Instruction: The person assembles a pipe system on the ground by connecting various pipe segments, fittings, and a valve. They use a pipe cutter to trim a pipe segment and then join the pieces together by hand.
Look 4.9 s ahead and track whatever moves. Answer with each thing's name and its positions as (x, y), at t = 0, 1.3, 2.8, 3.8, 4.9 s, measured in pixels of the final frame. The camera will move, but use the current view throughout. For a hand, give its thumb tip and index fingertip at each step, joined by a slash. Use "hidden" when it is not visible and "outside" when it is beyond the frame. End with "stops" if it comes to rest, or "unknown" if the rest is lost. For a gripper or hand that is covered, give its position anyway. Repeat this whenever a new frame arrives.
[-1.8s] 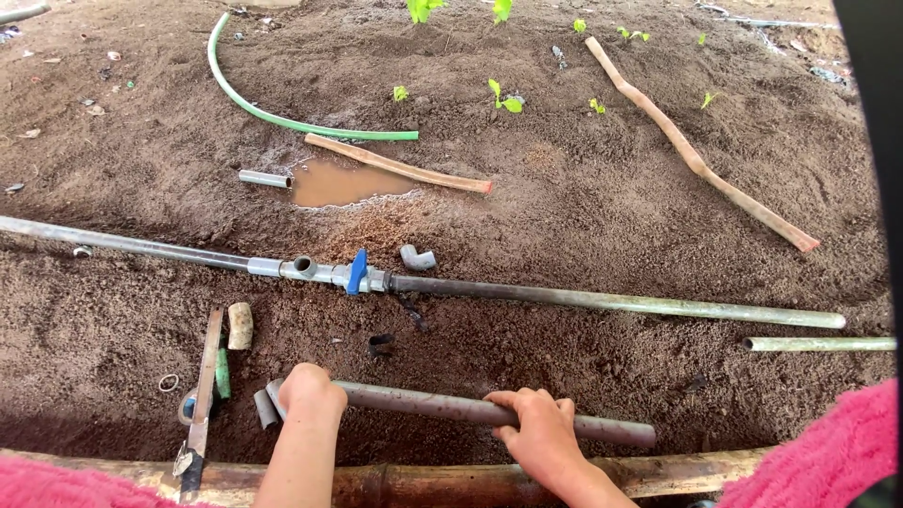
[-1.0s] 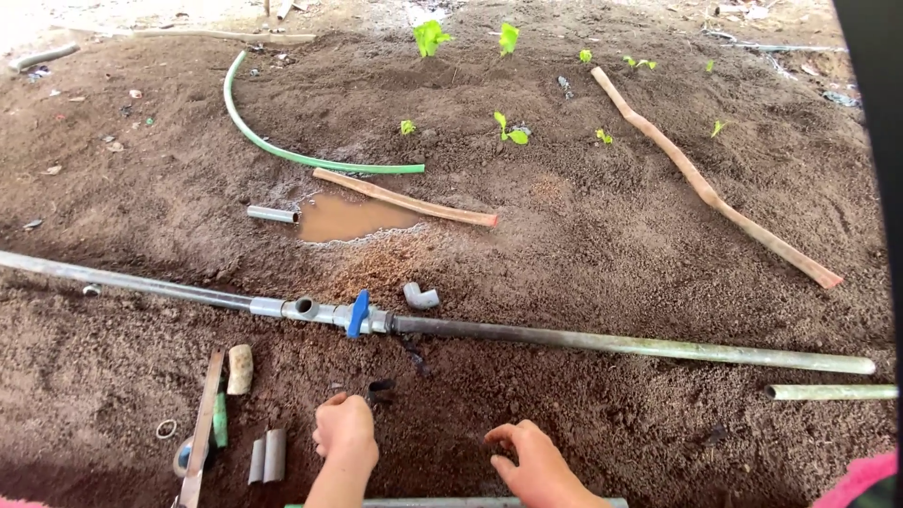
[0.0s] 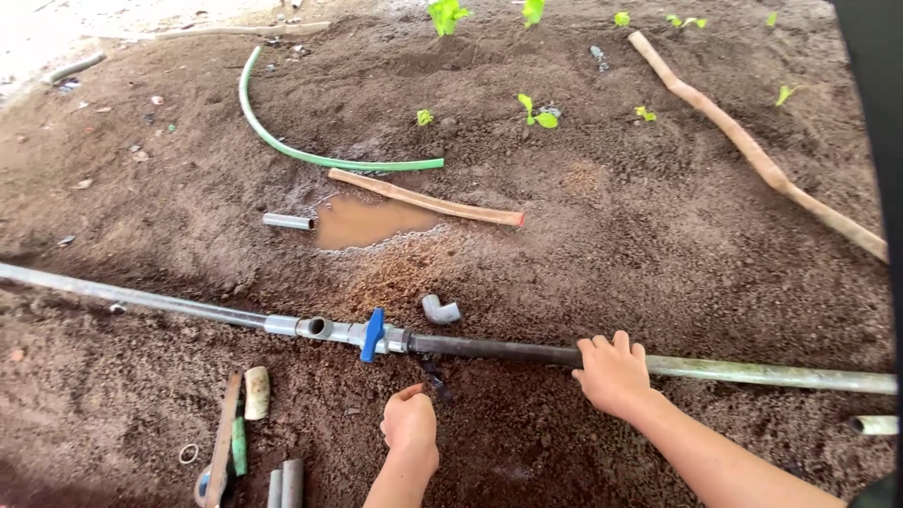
long pipe with blue valve: (449, 346) (416, 364) (384, 384) (372, 353) (376, 371)
left hand: (419, 407)/(422, 392) (362, 350)/(366, 344) (298, 377)/(313, 365) (429, 349)/(437, 349) (430, 368)/(422, 380)
right hand: (578, 371)/(588, 352) (532, 419)/(547, 417) (469, 424)/(483, 412) (545, 417)/(547, 364) (653, 390)/(645, 400)

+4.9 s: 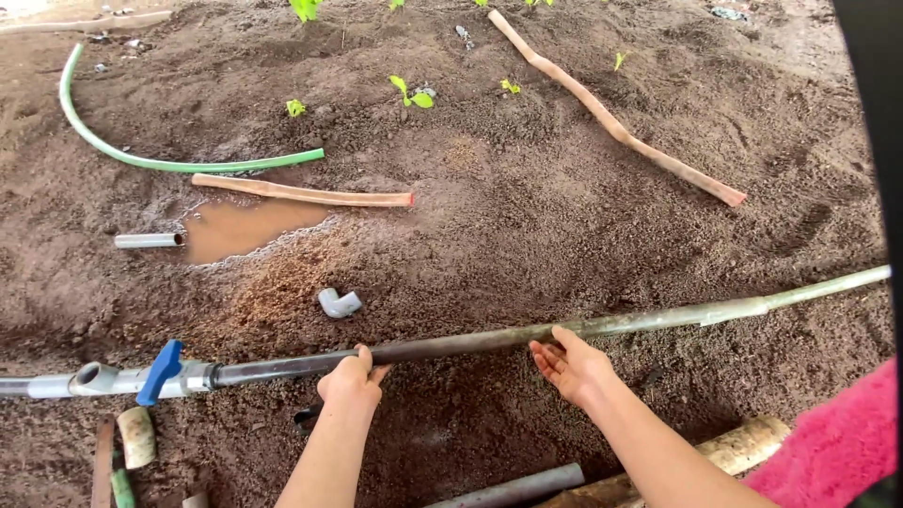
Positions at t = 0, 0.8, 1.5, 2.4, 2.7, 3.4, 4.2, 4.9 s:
long pipe with blue valve: (303, 365) (307, 363) (307, 384) (315, 365) (320, 362) (330, 355) stops
left hand: (357, 350)/(352, 364) (361, 351)/(365, 360) (356, 377)/(356, 392) (347, 367)/(359, 366) (350, 369)/(365, 365) (360, 373)/(368, 368) (351, 387)/(359, 379) (355, 394)/(364, 388)
right hand: (561, 328)/(557, 339) (569, 315)/(555, 329) (587, 368)/(583, 371) (590, 317)/(583, 322) (591, 310)/(574, 313) (567, 327)/(555, 331) (566, 342)/(549, 346) (558, 341)/(543, 356)

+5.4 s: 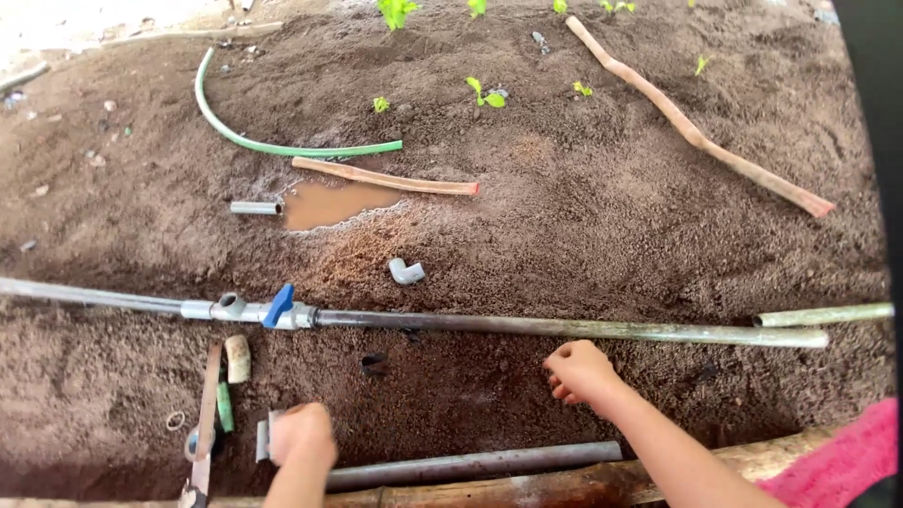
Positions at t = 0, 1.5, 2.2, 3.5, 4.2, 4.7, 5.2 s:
short grey PVC pipe: (466, 466) (505, 408) (621, 366) (749, 384) (729, 368) (481, 227) (481, 227)
short green hose piece: hidden (370, 362) hidden hidden (719, 382) (617, 347) (722, 409)
thick bamboo pole: (487, 491) (487, 491) (487, 491) (487, 491) (487, 491) (487, 491) (527, 499)
left hand: (311, 413)/(305, 426) (357, 351)/(349, 350) (493, 420)/(490, 421) (485, 445)/(483, 434) (490, 451)/(487, 441) outside/(499, 473) (498, 496)/(502, 489)
right hand: (551, 365)/(547, 372) (491, 409)/(476, 451) (635, 342)/(617, 343) (691, 346)/(680, 354) (682, 334)/(672, 341) (599, 375)/(609, 383) (708, 447)/(724, 466)

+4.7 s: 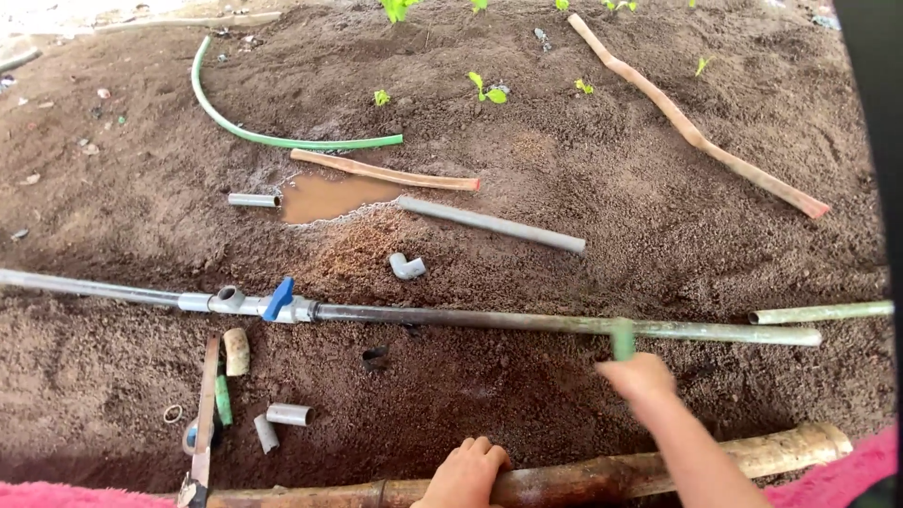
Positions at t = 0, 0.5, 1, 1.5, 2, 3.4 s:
short green hose piece: (622, 341) (722, 405) (810, 421) (665, 370) (555, 379) (661, 365)
thick bamboo pole: (515, 485) (529, 493) (525, 492) (321, 466) (275, 467) (504, 374)
left hand: (496, 502)/(504, 466) (503, 489)/(507, 482) (495, 490)/(500, 482) (365, 483)/(377, 444) (421, 404)/(407, 406) (612, 467)/(599, 417)
right hand: (605, 369)/(614, 378) (709, 442)/(724, 461) (765, 440)/(825, 452) (630, 408)/(680, 381) (530, 411)/(579, 359) (622, 379)/(626, 372)

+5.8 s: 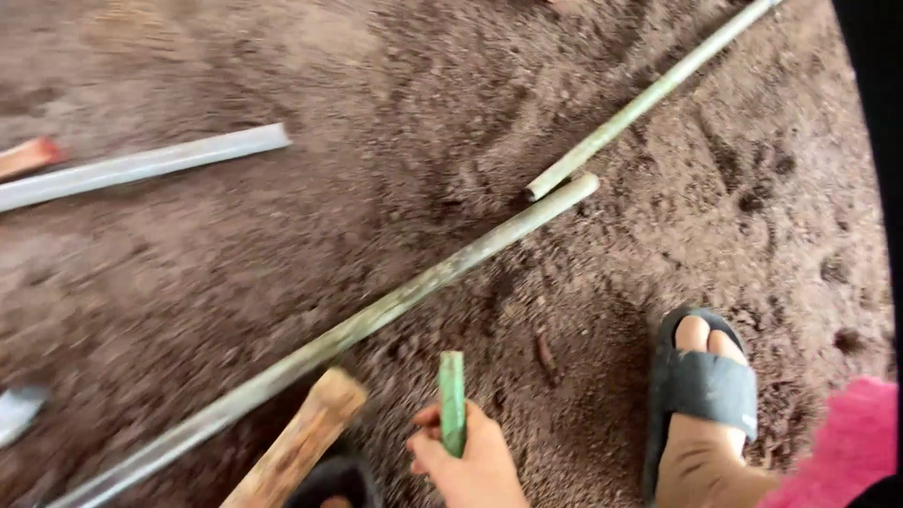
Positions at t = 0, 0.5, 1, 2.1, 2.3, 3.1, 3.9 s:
long pipe with blue valve: (282, 374) (282, 374) (282, 374) (320, 400) (317, 414) (317, 431) (229, 493)
short green hose piece: (451, 402) (462, 300) (474, 300) (657, 321) (666, 331) (675, 336) (683, 336)
right hand: (420, 445)/(421, 424) (455, 333)/(449, 325) (472, 335)/(464, 323) (662, 309)/(674, 332) (680, 317)/(657, 325) (657, 332)/(643, 335) (653, 326)/(654, 336)

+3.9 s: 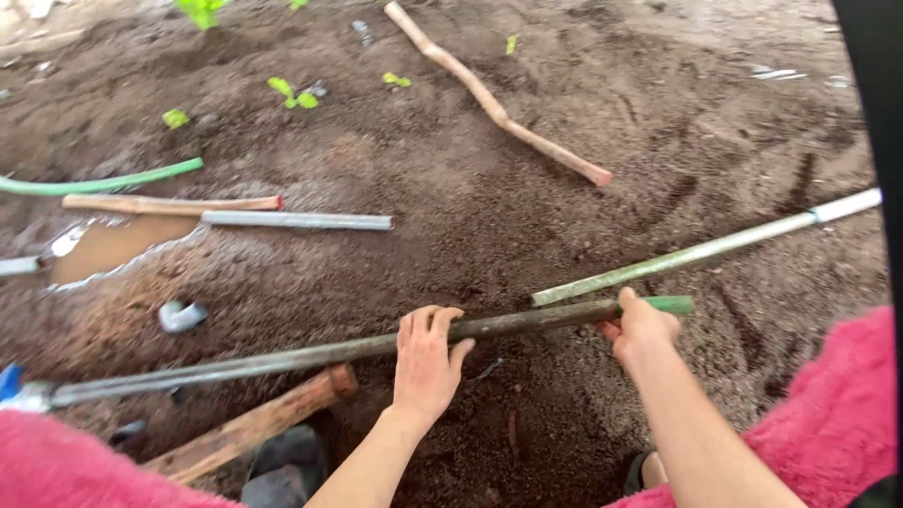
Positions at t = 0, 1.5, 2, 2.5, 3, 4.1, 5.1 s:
long pipe with blue valve: (261, 364) (247, 362) (241, 367) (235, 365) (218, 369) stops
short green hose piece: (663, 305) (654, 295) (643, 304) (711, 295) (510, 300) (471, 318) (496, 293)
long mossy pale pipe: (727, 244) (727, 244) (727, 244) (727, 244) (727, 244) (690, 259) (722, 237)
left hand: (466, 344)/(458, 316) (406, 328)/(408, 339) (410, 331)/(402, 340) (407, 333)/(417, 341) (456, 296)/(469, 317) (448, 312)/(442, 323) (467, 293)/(461, 301)
right hand: (632, 293)/(637, 305) (625, 290)/(619, 298) (619, 296)/(613, 303) (703, 291)/(712, 287) (501, 298)/(519, 296) (579, 285)/(556, 285) (576, 266)/(557, 277)

